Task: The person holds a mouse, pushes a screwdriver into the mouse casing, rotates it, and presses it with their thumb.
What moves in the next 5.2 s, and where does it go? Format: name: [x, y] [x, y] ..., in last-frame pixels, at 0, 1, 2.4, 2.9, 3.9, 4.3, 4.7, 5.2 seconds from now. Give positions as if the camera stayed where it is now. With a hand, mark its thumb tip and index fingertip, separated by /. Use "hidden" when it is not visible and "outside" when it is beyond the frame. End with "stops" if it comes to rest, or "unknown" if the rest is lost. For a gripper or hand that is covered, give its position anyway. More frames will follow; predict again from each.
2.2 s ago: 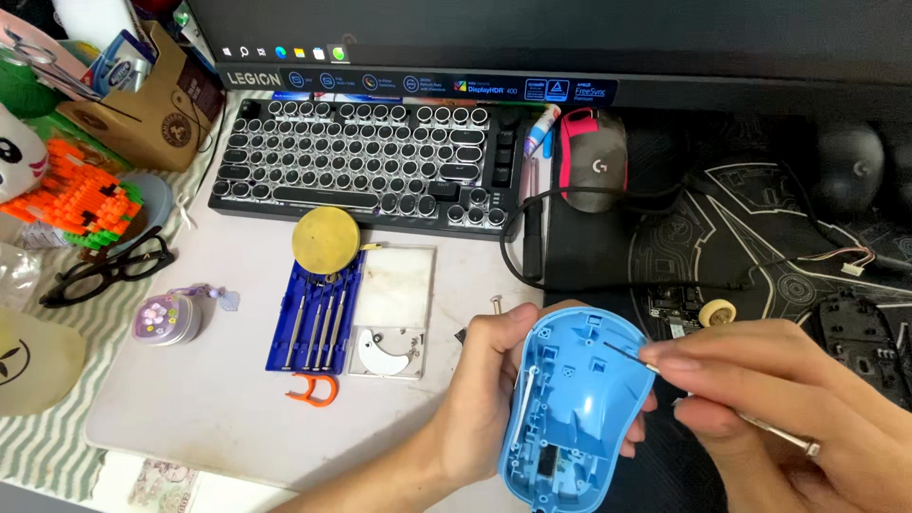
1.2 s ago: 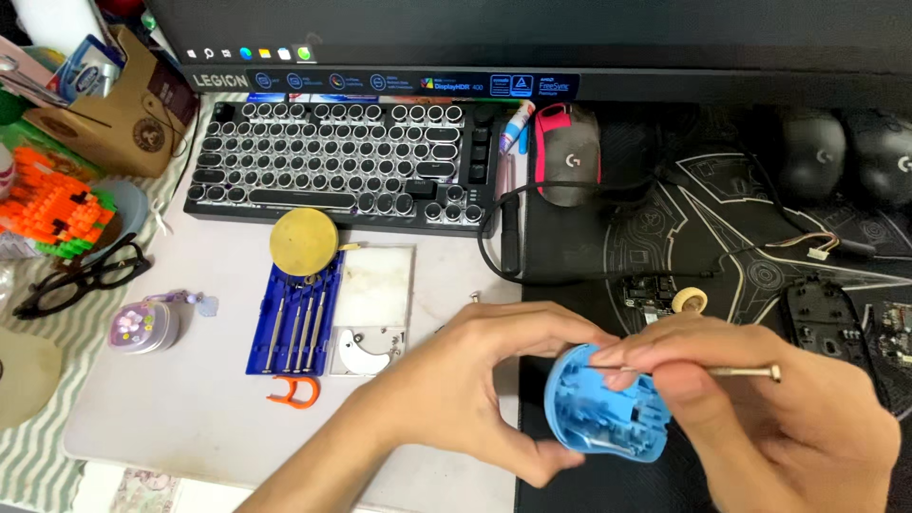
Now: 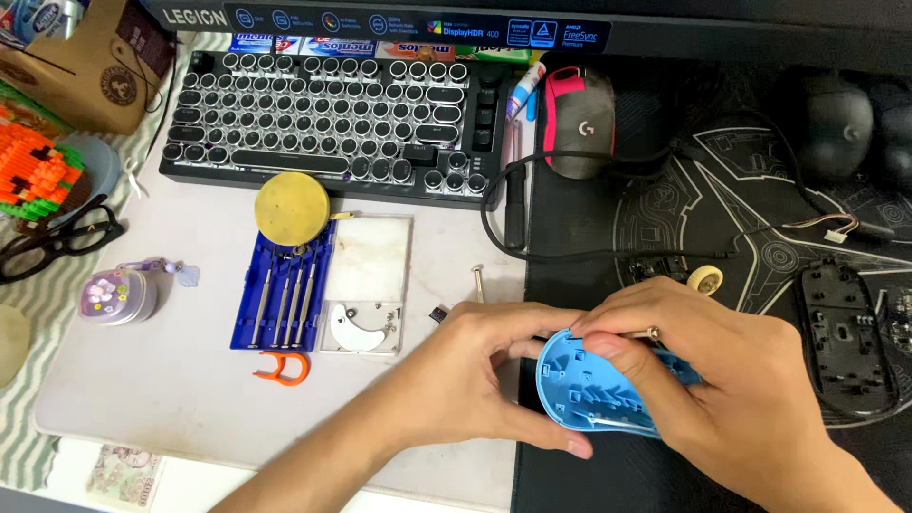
light blue mouse shell: [610, 388] [588, 407] [591, 405] [584, 420] [577, 356] [577, 323] [577, 335] [565, 330]
thin metal precision screwdriver: [610, 335] [603, 354] [617, 344] [612, 365] [608, 399] [609, 414] [592, 441] [604, 438]
left hand: [581, 455]/[610, 329] [575, 464]/[599, 364] [571, 474]/[604, 362] [568, 484]/[589, 403] [561, 446]/[594, 320] [558, 408]/[562, 279] [564, 410]/[556, 285] [569, 413]/[546, 294]
right hand: [603, 336]/[589, 335] [585, 351]/[567, 364] [598, 343]/[583, 348] [597, 359]/[573, 367] [571, 387]/[567, 396] [561, 395]/[553, 393] [529, 391]/[552, 410] [544, 400]/[564, 413]

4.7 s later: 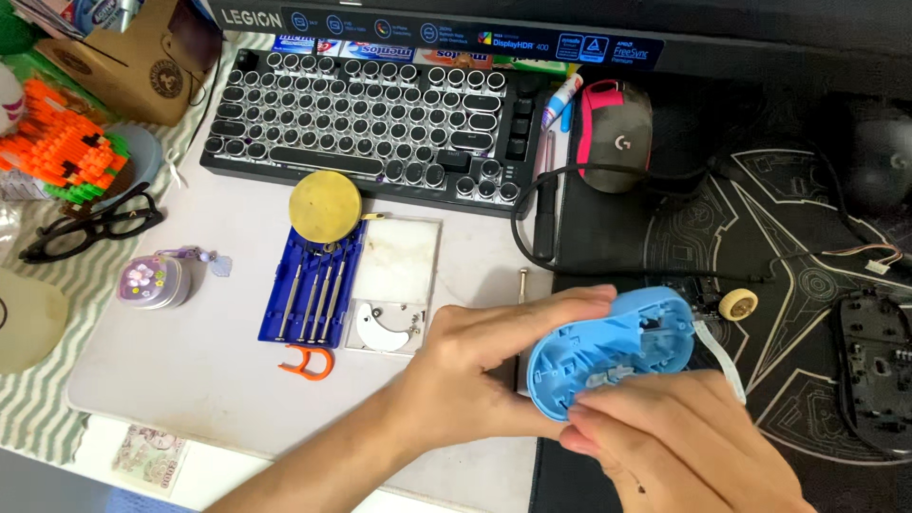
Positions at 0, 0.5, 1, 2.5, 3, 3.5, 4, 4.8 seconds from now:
light blue mouse shell: [610, 351] [598, 345] [596, 337] [589, 339] [589, 306] [591, 309] [588, 315] [599, 327]
thin metal precision screwdriver: [620, 459] [628, 457] [638, 428] [632, 444] [680, 387] [635, 410] [621, 432] [642, 392]
left hand: [593, 425]/[591, 298] [598, 428]/[581, 307] [588, 407]/[576, 287] [599, 415]/[567, 288] [587, 377]/[563, 258] [587, 388]/[561, 262] [588, 391]/[558, 263] [590, 395]/[584, 275]
right hand: [557, 403]/[580, 424] [567, 413]/[587, 427] [604, 412]/[594, 387] [600, 394]/[562, 396] [622, 367]/[596, 369] [602, 395]/[585, 371] [571, 405]/[570, 389] [604, 385]/[584, 384]

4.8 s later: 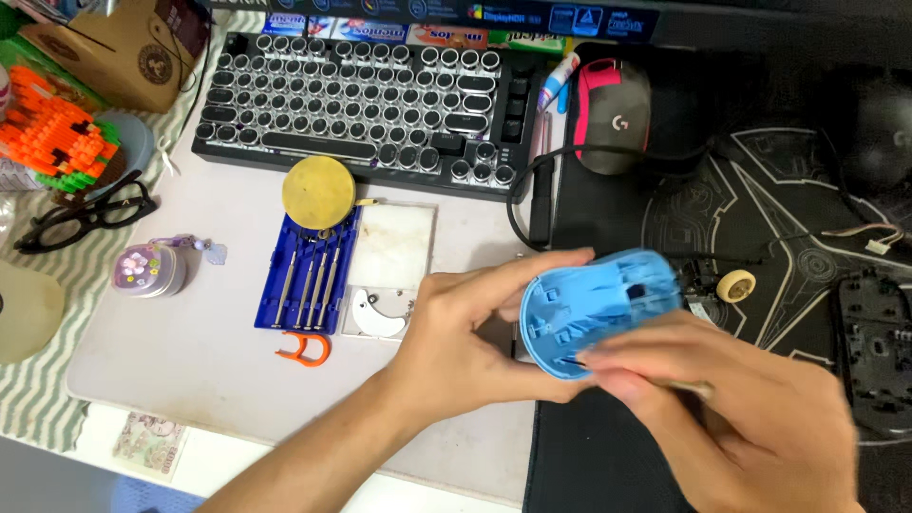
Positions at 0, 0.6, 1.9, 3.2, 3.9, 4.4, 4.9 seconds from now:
light blue mouse shell: [598, 311] [608, 287] [650, 313] [642, 322] [611, 278] [608, 285] [603, 292]
thin metal precision screwdriver: [641, 375] [830, 339] hidden hidden [776, 330] [788, 351] [794, 363]
left hand: [589, 378]/[584, 258] [591, 391]/[589, 230] [574, 386]/[628, 256] [582, 383]/[636, 251] [547, 309]/[577, 212] [559, 310]/[573, 231] [552, 304]/[571, 235]
right hand: [604, 368]/[583, 367] [804, 314]/[736, 270] [597, 368]/[596, 367] [599, 368]/[591, 384] [721, 287]/[731, 237] [719, 298]/[736, 249] [716, 304]/[729, 256]

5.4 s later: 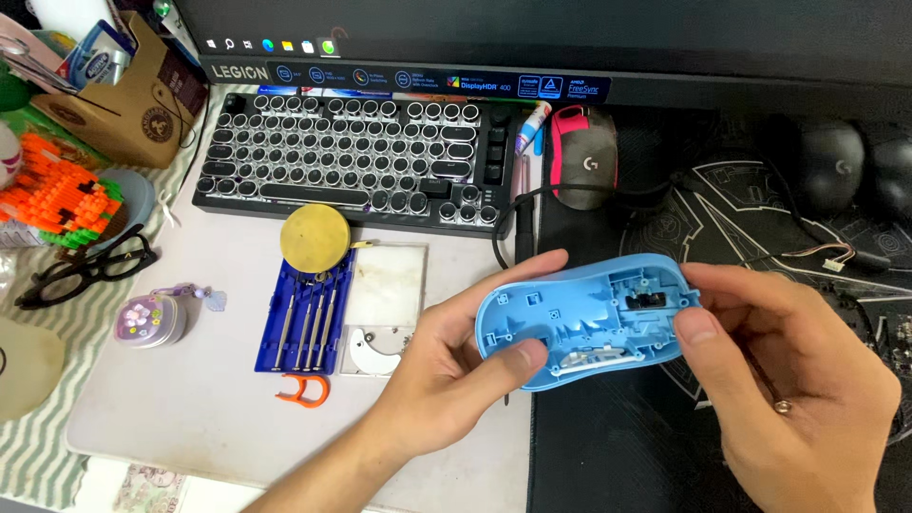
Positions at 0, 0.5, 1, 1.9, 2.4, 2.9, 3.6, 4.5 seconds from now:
light blue mouse shell: [584, 321] [608, 415] [580, 397] [582, 381] [584, 382] [588, 389] [585, 379] [571, 375]
thin metal precision screwdriver: [758, 370] [738, 389] [743, 400] [734, 384] [732, 384] [734, 383] [766, 319] [735, 351]
left hand: [542, 346]/[561, 262] [576, 421]/[618, 333] [535, 383]/[596, 327] [542, 368]/[582, 303] [544, 372]/[582, 302] [555, 392]/[592, 303] [554, 387]/[585, 304] [543, 414]/[573, 316]
right hand: [690, 314]/[690, 270] [646, 327]/[637, 306] [657, 338]/[640, 314] [649, 340]/[640, 299] [653, 335]/[636, 296] [653, 335]/[632, 299] [729, 300]/[695, 293] [681, 353]/[648, 325]

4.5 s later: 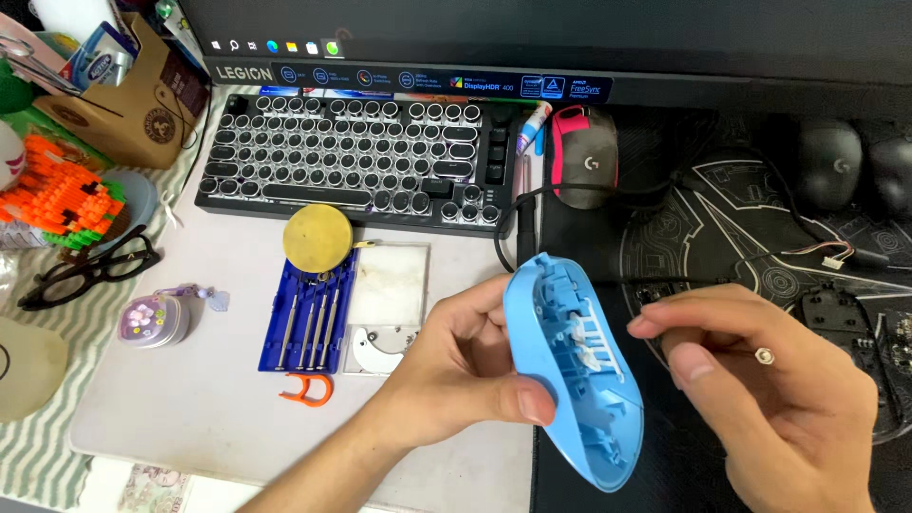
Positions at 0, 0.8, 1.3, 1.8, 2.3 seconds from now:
light blue mouse shell: [573, 370] [567, 375] [570, 377] [579, 391] [588, 388]
thin metal precision screwdriver: [734, 346] [725, 387] [707, 396] [708, 391] [767, 422]
left hand: [545, 408]/[574, 313] [539, 438]/[563, 308] [562, 469]/[554, 308] [578, 487]/[566, 323] [583, 469]/[583, 318]
right hand: [681, 348]/[648, 321] [620, 372]/[624, 359] [609, 361]/[611, 355] [617, 358]/[618, 359] [627, 365]/[658, 349]

